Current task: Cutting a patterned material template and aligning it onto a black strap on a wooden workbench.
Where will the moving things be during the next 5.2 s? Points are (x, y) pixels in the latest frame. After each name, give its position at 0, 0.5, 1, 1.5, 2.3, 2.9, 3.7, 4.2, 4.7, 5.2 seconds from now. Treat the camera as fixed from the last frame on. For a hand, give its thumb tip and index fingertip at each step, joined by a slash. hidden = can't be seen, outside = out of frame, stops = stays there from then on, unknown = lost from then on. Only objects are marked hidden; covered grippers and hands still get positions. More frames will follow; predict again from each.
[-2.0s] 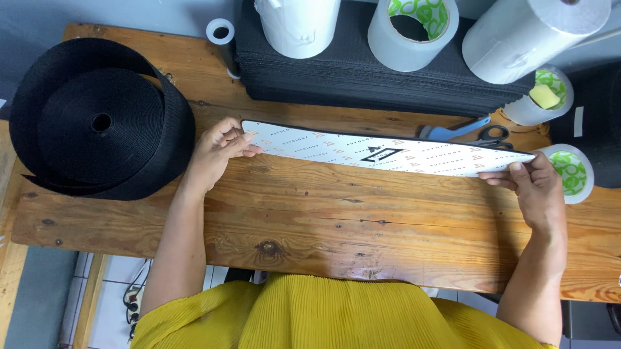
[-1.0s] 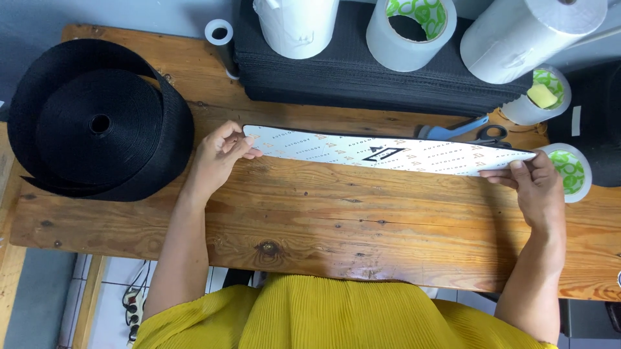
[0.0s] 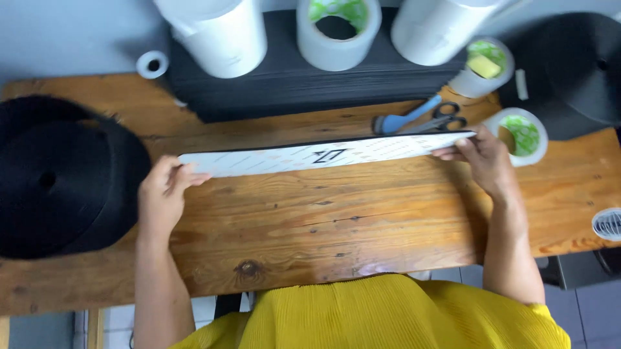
white patterned template with black strap: (330, 155) (301, 171) (300, 171) (302, 172) (313, 169) (311, 163) (308, 161) (314, 156) (315, 163) (299, 194)
left hand: (190, 164)/(188, 177) (157, 189)/(154, 192) (155, 185)/(154, 190) (157, 185)/(156, 191) (171, 183)/(170, 190) (169, 173)/(166, 178) (167, 171)/(166, 177) (174, 154)/(172, 155) (175, 161)/(172, 162) (162, 217)/(160, 216)
right hand: (460, 137)/(458, 141) (437, 153)/(433, 155) (435, 155)/(429, 149) (439, 157)/(427, 144) (463, 160)/(439, 141) (443, 148)/(440, 152) (439, 148)/(440, 155) (443, 156)/(448, 164) (441, 162)/(451, 170) (423, 168)/(421, 170)

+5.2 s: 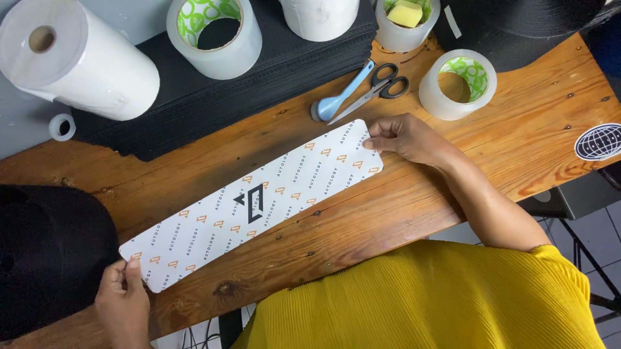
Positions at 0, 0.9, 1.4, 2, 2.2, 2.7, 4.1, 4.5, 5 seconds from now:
white patterned template with black strap: (252, 205) (193, 242) (193, 235) (192, 235) (193, 233) (195, 232) (187, 238) stops
black-handled scissors: (373, 91) (373, 91) (373, 91) (373, 91) (373, 91) (373, 91) (364, 104) (349, 115) (333, 122)
light blue brush: (342, 96) (342, 96) (342, 96) (342, 96) (342, 96) (345, 94) (351, 154) stops
left hand: (133, 263)/(132, 261) (257, 182)/(237, 146) (287, 150)/(272, 165) (282, 147)/(263, 165) (283, 149)/(262, 165) (280, 146)/(263, 164) (278, 144)/(260, 165) (277, 142)/(259, 163) (268, 143)/(256, 162)
right hand: (364, 145)/(365, 147) (297, 163)/(299, 160) (296, 157)/(300, 156) (301, 150)/(300, 154) (341, 95)/(339, 92) (355, 96)/(352, 90) (391, 100)/(386, 84) (367, 122)/(369, 110) (337, 147)/(350, 130)

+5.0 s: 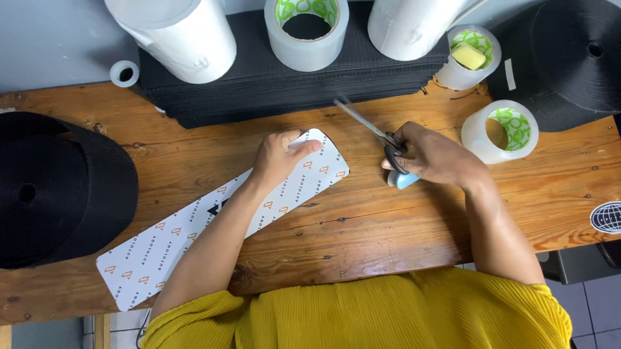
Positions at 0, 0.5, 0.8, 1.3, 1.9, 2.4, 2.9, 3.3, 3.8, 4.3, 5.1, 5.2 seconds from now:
black-handled scissors: (382, 137) (362, 166) (369, 146) (354, 166) stops
light blue brush: (413, 177) (413, 177) (441, 154) stops
left hand: (316, 141)/(298, 156) (310, 137)/(289, 154) (310, 139)/(288, 153) (313, 141)/(289, 156) (311, 143)/(284, 157) (311, 143)/(286, 157) (310, 144)/(285, 157) (310, 143)/(287, 157) (315, 148)/(289, 160) (313, 147)/(289, 159) (314, 149)/(295, 159) (315, 151)/(296, 160)
right hand: (385, 161)/(396, 148) (361, 195)/(378, 176) (370, 177)/(383, 158) (357, 198)/(379, 182) (355, 197)/(375, 183) (355, 199)/(376, 184) (356, 199)/(375, 183) (355, 201)/(376, 183) (356, 200)/(375, 181) (357, 194)/(374, 179) (354, 199)/(374, 179) (358, 193)/(374, 176)

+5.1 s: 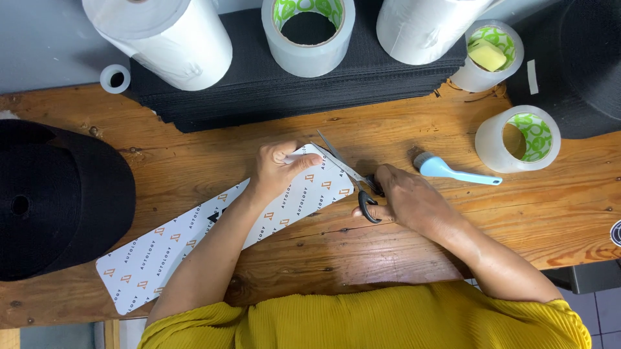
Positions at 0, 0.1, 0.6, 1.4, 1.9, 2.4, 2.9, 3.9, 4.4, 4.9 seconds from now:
left hand: (316, 157)/(296, 168) (317, 159)/(297, 168) (319, 161)/(302, 168) (319, 163)/(305, 168) (319, 164)/(302, 170) (319, 162)/(304, 169) (317, 161)/(304, 168) (323, 164)/(300, 172) (325, 169)/(302, 175) (326, 168)/(302, 176)

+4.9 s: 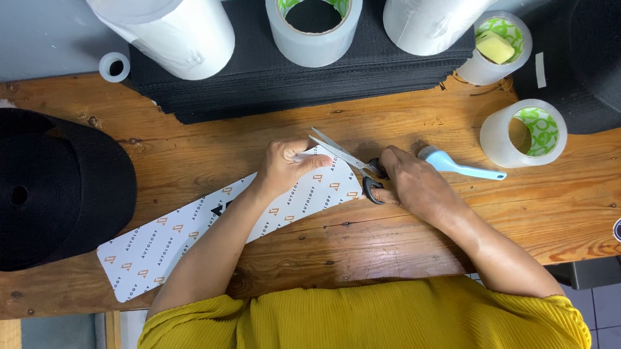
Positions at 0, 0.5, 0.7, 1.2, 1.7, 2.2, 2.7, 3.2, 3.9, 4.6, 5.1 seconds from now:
black-handled scissors: (359, 165) (362, 168) (361, 166) (358, 165) (358, 163) (359, 162) (377, 138) (362, 142) (363, 139) (355, 151) (342, 159)
left hand: (330, 162)/(305, 169) (332, 161)/(301, 169) (331, 162)/(298, 170) (330, 161)/(298, 170) (328, 160)/(305, 169) (331, 160)/(304, 169) (330, 148)/(306, 160) (324, 139)/(299, 151) (315, 139)/(293, 150) (283, 123)/(274, 133) (281, 123)/(272, 133)
right hand: (368, 197)/(387, 173) (373, 202)/(388, 177) (371, 201)/(387, 177) (366, 202)/(385, 176) (365, 199)/(387, 172) (367, 197)/(387, 171) (374, 162)/(383, 160) (362, 168)/(367, 165) (352, 158)/(363, 160) (350, 180)/(363, 172) (337, 195)/(356, 178)

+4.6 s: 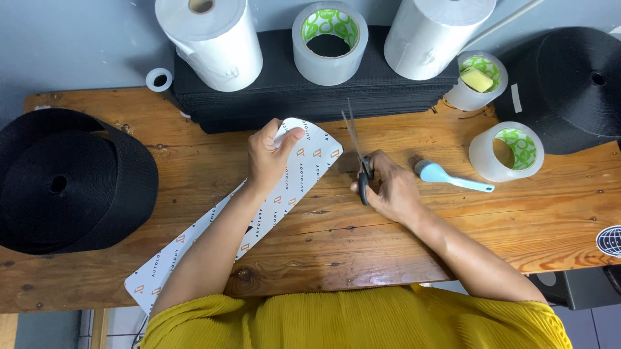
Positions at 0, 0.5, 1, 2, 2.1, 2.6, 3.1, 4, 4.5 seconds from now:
black-handled scissors: (360, 158) (348, 164) (346, 165) (346, 165) (346, 166) (346, 166) (347, 166) (349, 165) (369, 154)
right hand: (356, 183)/(367, 178) (344, 195)/(361, 182) (342, 195)/(359, 184) (344, 190)/(360, 187) (345, 189)/(361, 186) (344, 192)/(360, 186) (343, 193)/(360, 186) (349, 193)/(365, 185) (363, 181)/(379, 176)

